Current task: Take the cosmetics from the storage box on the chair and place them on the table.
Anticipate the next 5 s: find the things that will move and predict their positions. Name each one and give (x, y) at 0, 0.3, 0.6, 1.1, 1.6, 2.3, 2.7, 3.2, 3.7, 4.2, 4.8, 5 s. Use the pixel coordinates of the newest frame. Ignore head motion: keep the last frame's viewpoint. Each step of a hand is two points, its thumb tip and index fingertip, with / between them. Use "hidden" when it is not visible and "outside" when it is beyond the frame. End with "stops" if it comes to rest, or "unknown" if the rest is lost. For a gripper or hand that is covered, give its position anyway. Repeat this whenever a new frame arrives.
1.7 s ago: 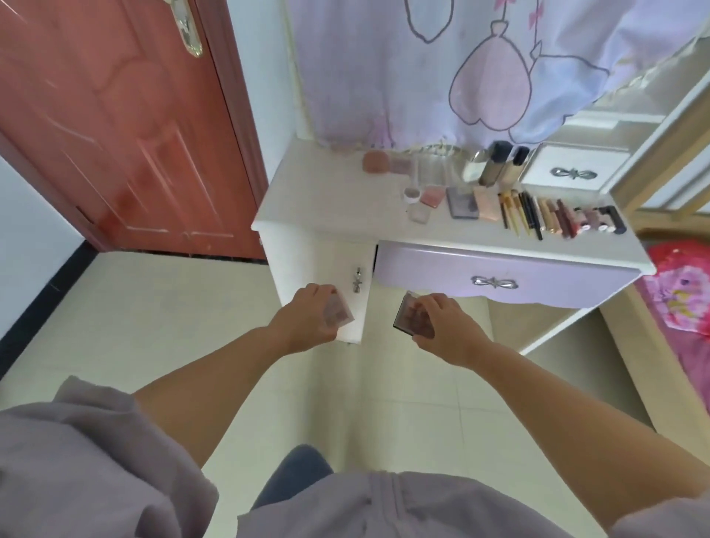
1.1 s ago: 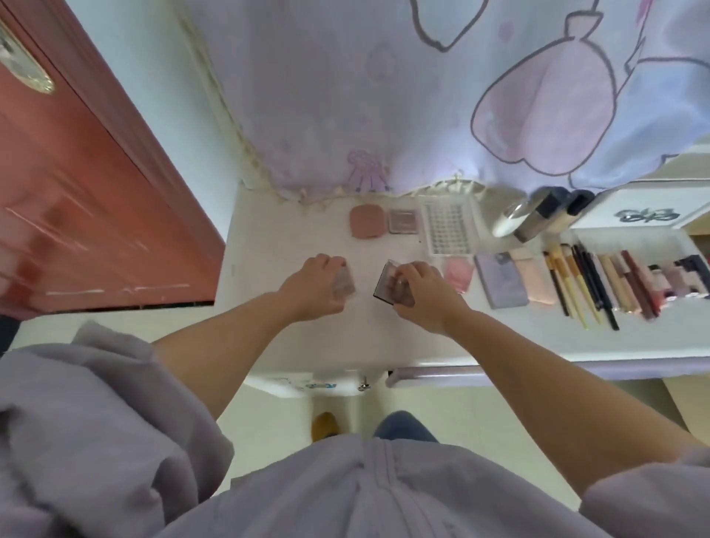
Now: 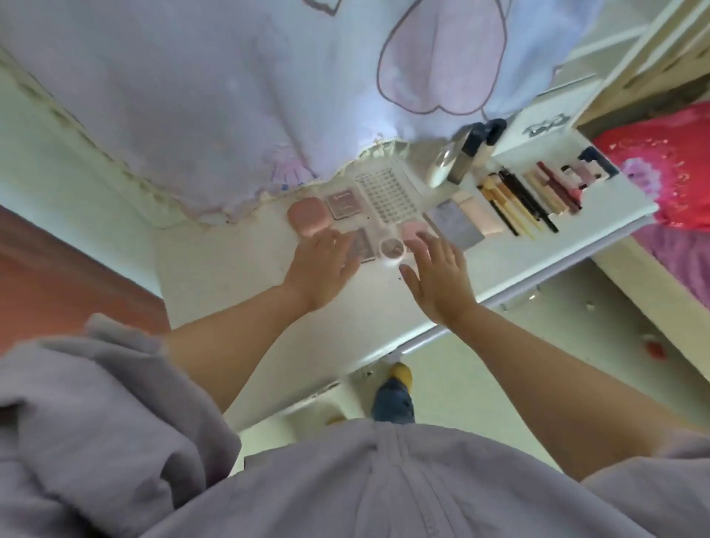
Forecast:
left hand: (355, 255)/(350, 233) (481, 366)/(486, 332) outside/(651, 527) outside unknown
right hand: (404, 266)/(409, 243) (529, 408)/(547, 381) outside outside unknown

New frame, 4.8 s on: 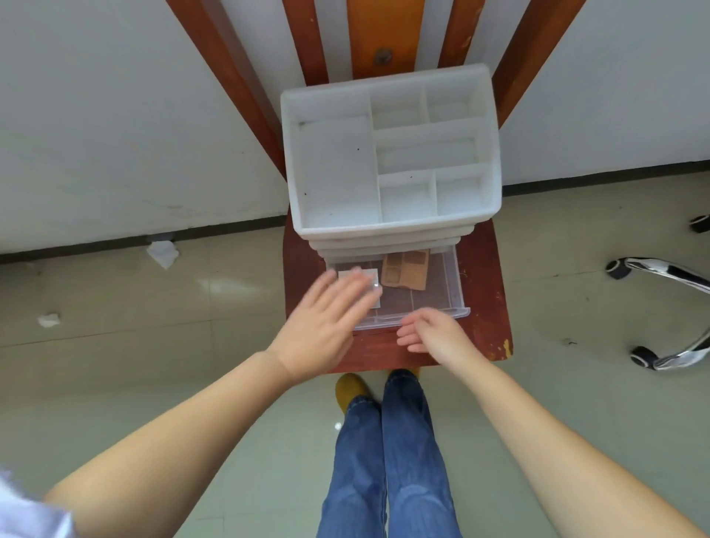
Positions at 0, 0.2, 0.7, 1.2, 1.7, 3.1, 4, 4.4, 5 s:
clear plastic drawer: (399, 291) (399, 291) (399, 291) (393, 289) (383, 254) hidden hidden hidden hidden
white mirrored compact: (364, 285) (364, 288) (366, 286) (368, 353) (361, 292) outside hidden hidden hidden
tan four-pan palette: (405, 270) (400, 270) (407, 278) (416, 337) (408, 271) outside hidden hidden hidden
left hand: (346, 319)/(373, 285) (359, 304)/(365, 270) (361, 307)/(360, 254) (370, 372)/(358, 321) (361, 307)/(351, 255) outside unknown
right hand: (418, 320)/(400, 321) (412, 284)/(410, 266) (406, 303)/(417, 267) (414, 354)/(425, 315) (406, 288)/(416, 252) outside unknown

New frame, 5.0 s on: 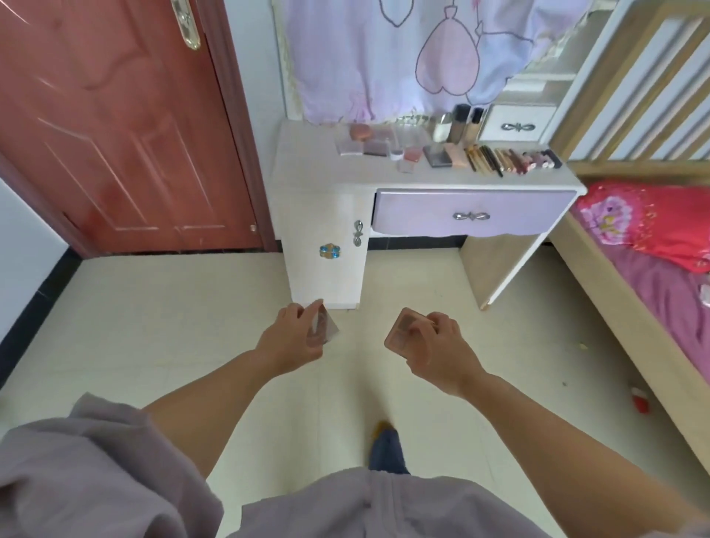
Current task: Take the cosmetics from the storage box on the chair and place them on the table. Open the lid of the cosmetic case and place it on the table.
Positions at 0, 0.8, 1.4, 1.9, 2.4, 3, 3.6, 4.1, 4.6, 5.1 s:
white mirrored compact: (322, 327) (323, 172) (329, 176) (330, 180) (330, 180) (330, 180) (330, 180) (330, 180) (324, 176) (329, 144)
tan four-pan palette: (408, 333) (360, 162) (356, 166) (351, 117) (359, 107) (324, 119) (296, 127) stops
left hand: (320, 344)/(318, 298) (319, 171)/(323, 149) (333, 168)/(332, 157) (341, 111)/(364, 115) (348, 105)/(369, 106) (313, 114)/(326, 121) (282, 126)/(287, 126) (282, 126)/(280, 127) (312, 161)/(321, 163) (319, 129)/(338, 132)
right hand: (411, 356)/(414, 323) (364, 172)/(363, 160) (360, 175)/(358, 162) (351, 128)/(352, 113) (357, 109)/(356, 99) (336, 108)/(331, 107) (303, 121)/(304, 125) (313, 119)/(314, 119) (328, 175)/(326, 167) (323, 140)/(327, 133)

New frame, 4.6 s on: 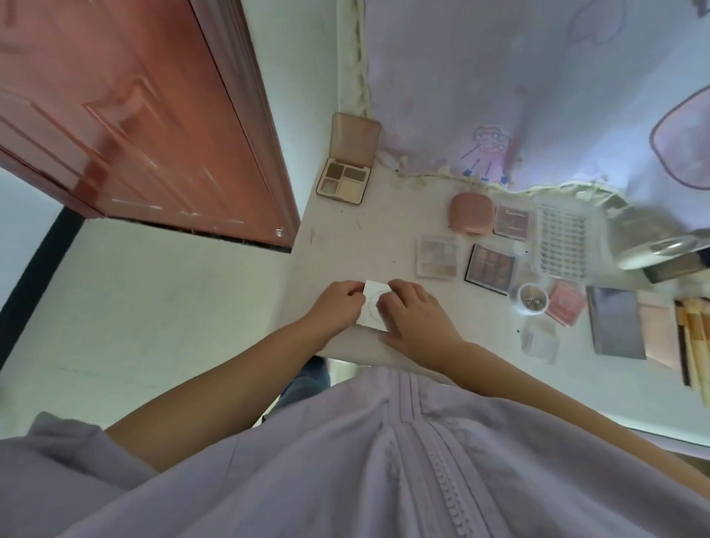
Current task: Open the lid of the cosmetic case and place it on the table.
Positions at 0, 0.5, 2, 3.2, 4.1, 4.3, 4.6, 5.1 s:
white mirrored compact: (376, 305) (398, 279) (393, 238) (418, 229) (384, 241) (361, 249) (337, 245) (333, 228)
left hand: (356, 298)/(375, 292) (384, 253)/(424, 283) (387, 209)/(428, 240) (420, 182)/(451, 203) (371, 217)/(411, 248) (371, 237)/(378, 242) (340, 230)/(350, 230) (304, 216)/(323, 214)
right hand: (381, 330)/(382, 301) (384, 304)/(398, 273) (379, 269)/(399, 233) (397, 226)/(420, 200) (429, 162)/(410, 180) (377, 189)/(376, 196) (353, 201)/(353, 194) (361, 207)/(357, 210)

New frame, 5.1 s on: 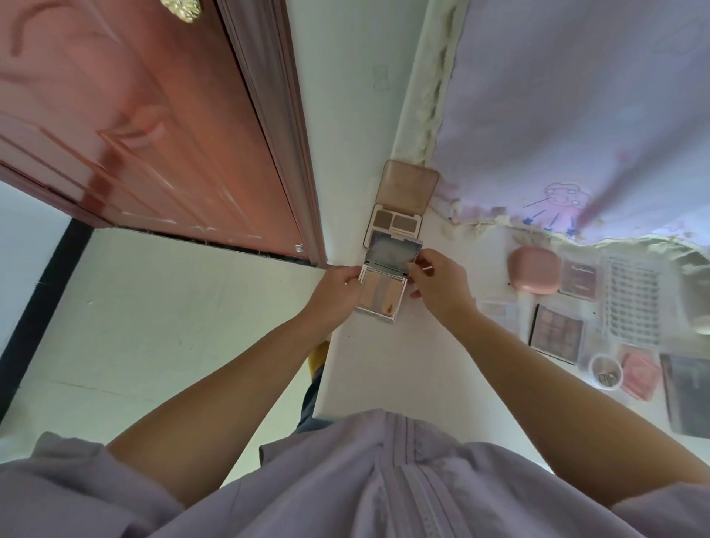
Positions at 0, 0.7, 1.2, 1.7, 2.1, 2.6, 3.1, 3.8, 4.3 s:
clear pastel eyeshadow palette: (499, 317) (499, 317) (468, 336) (455, 370) (451, 321) (451, 233) (449, 236) stops
black nine-pan eyeshadow palette: (557, 334) (557, 334) (557, 334) (557, 334) (557, 334) (557, 334) (557, 334) (522, 326) (476, 359)
left hand: (354, 278)/(374, 274) (465, 330)/(467, 311) (460, 320)/(494, 338) (452, 359)/(492, 374) (436, 324)/(455, 326) (456, 256)/(466, 242) (461, 263)/(472, 254) (523, 305)/(535, 325) (461, 325)/(503, 355)
right hand: (414, 264)/(409, 267) (504, 353)/(493, 314) (478, 377)/(480, 324) (531, 327)/(503, 337) (489, 289)/(482, 293) (476, 204)/(487, 212) (498, 217)/(492, 208) (529, 354)/(534, 320) (496, 371)/(497, 345)

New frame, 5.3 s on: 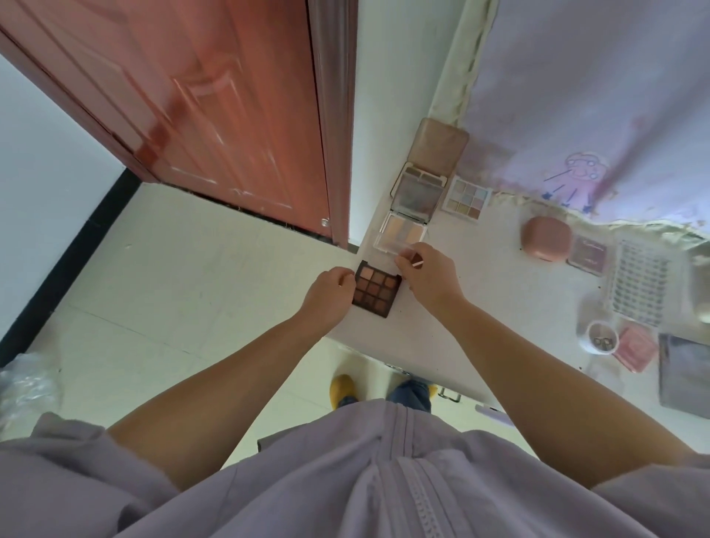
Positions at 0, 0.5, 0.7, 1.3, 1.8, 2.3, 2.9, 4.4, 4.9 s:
small mauve eyeshadow quad: (588, 255) (584, 254) (582, 254) (580, 264) (482, 280) (443, 273) (438, 267) stops
small round white jar: (600, 337) (600, 337) (600, 337) (600, 337) (600, 337) (600, 337) (600, 337) (485, 351) (416, 362)
left hand: (345, 274)/(354, 282) (531, 243)/(537, 243) (563, 262)/(569, 265) (578, 237)/(597, 265) (463, 261)/(501, 283) (426, 278)/(435, 280) (484, 291)/(494, 292) (479, 317)/(490, 361) (419, 342)/(427, 375)
right hand: (400, 254)/(400, 258) (584, 249)/(574, 239) (584, 264)/(587, 240) (579, 277)/(585, 253) (500, 249)/(498, 247) (472, 234)/(464, 240) (561, 249)/(556, 245) (486, 367)/(483, 321) (432, 382)/(422, 339)

